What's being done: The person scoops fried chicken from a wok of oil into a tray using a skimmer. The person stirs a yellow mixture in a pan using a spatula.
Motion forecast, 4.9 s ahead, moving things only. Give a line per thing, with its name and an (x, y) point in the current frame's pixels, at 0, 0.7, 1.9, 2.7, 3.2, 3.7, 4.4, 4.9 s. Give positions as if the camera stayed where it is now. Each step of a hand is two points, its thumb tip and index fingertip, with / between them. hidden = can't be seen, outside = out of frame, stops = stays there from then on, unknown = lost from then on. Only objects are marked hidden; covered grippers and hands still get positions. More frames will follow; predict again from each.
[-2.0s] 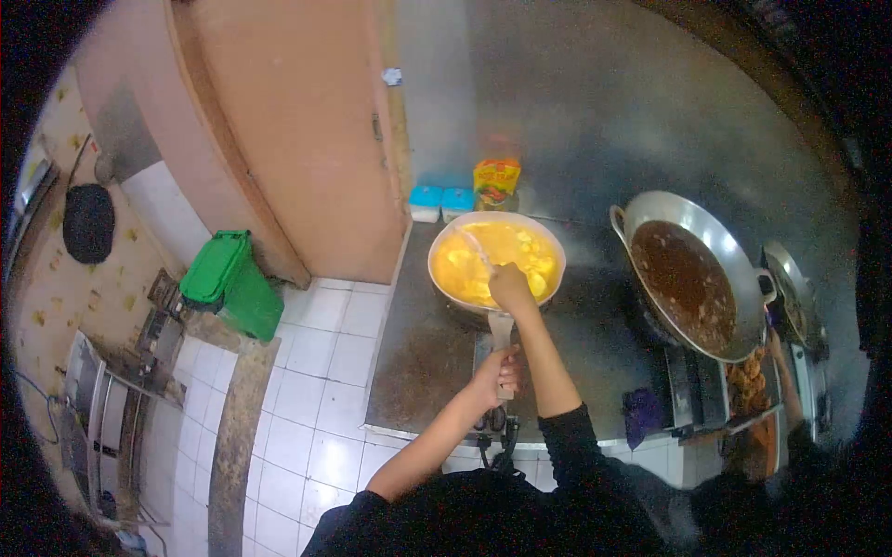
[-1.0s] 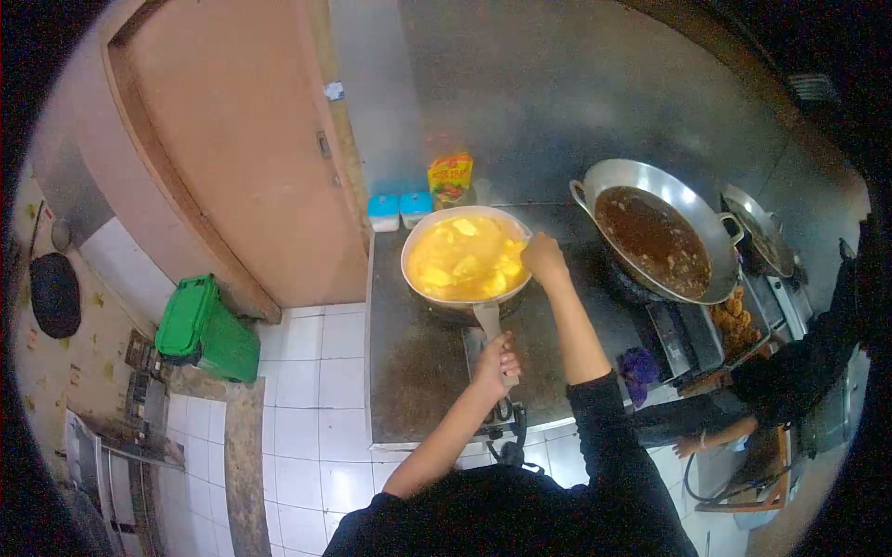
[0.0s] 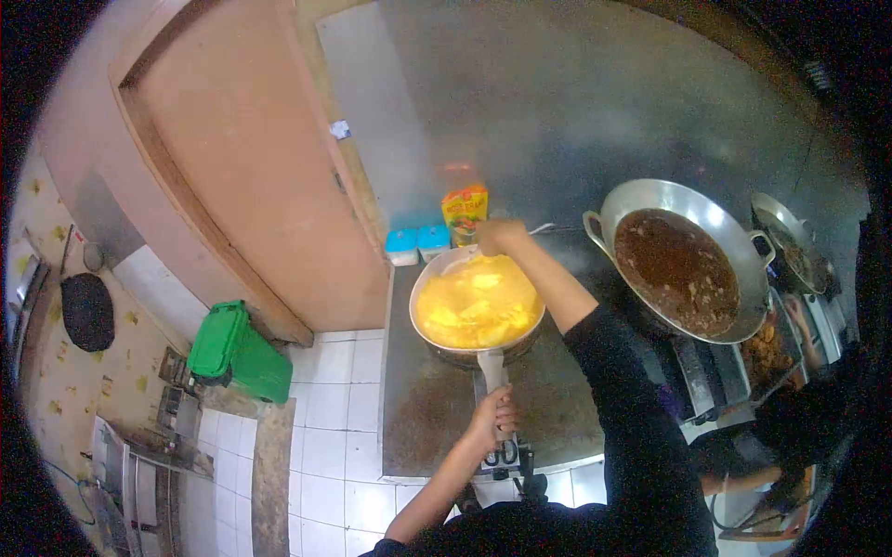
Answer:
long-handled spatula: (499, 241) (479, 256) (545, 306) (521, 262) (538, 302) (517, 301) (516, 263) (525, 321)
right hand: (487, 243)/(487, 240) (471, 271)/(467, 263) (539, 308)/(538, 294) (508, 261)/(510, 252) (532, 307)/(527, 297) (500, 311)/(500, 302) (508, 258)/(513, 250) (519, 325)/(528, 317)

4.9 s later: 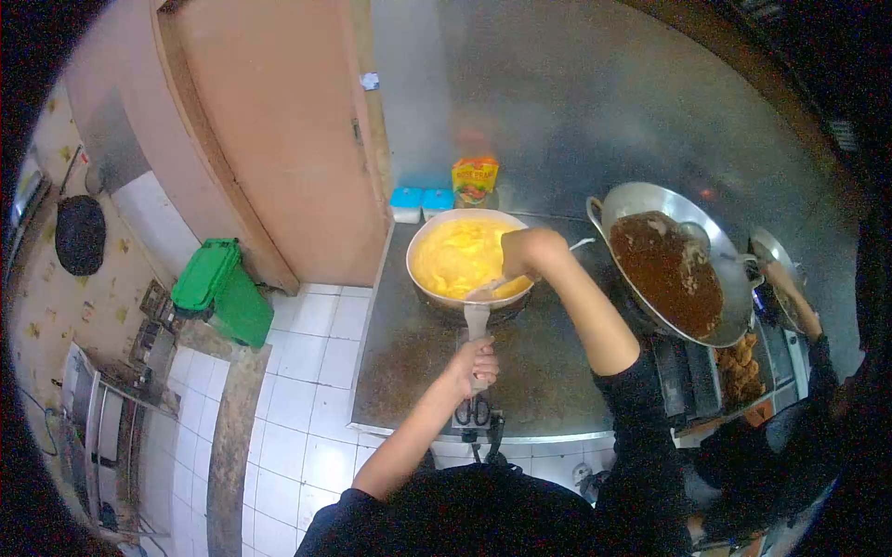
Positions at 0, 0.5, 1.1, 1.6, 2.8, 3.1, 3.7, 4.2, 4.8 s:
long-handled spatula: (521, 272) (491, 270) (485, 229) (506, 266) (491, 212) (502, 258) (488, 250) (501, 225) (514, 269)
right hand: (515, 274)/(524, 269) (467, 270)/(475, 266) (471, 223)/(474, 220) (500, 263)/(516, 261) (480, 215)/(496, 213) (496, 260)/(515, 252) (483, 245)/(489, 245) (495, 224)/(505, 227) (505, 264)/(508, 259)

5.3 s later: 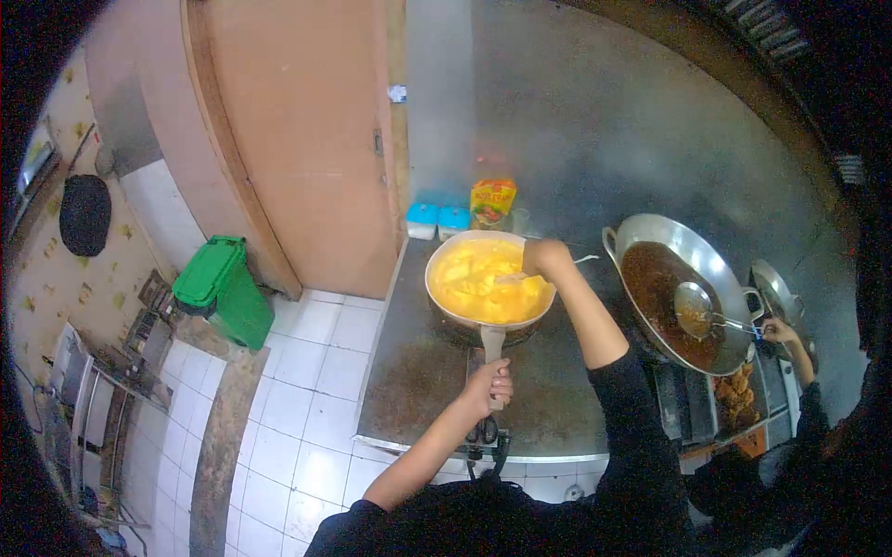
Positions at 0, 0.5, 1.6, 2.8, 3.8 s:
long-handled spatula: (539, 270) (552, 254) (554, 269) (507, 289) (549, 266)
right hand: (534, 268)/(533, 261) (541, 252)/(544, 246) (549, 263)/(552, 258) (491, 291)/(491, 286) (555, 271)/(555, 265)

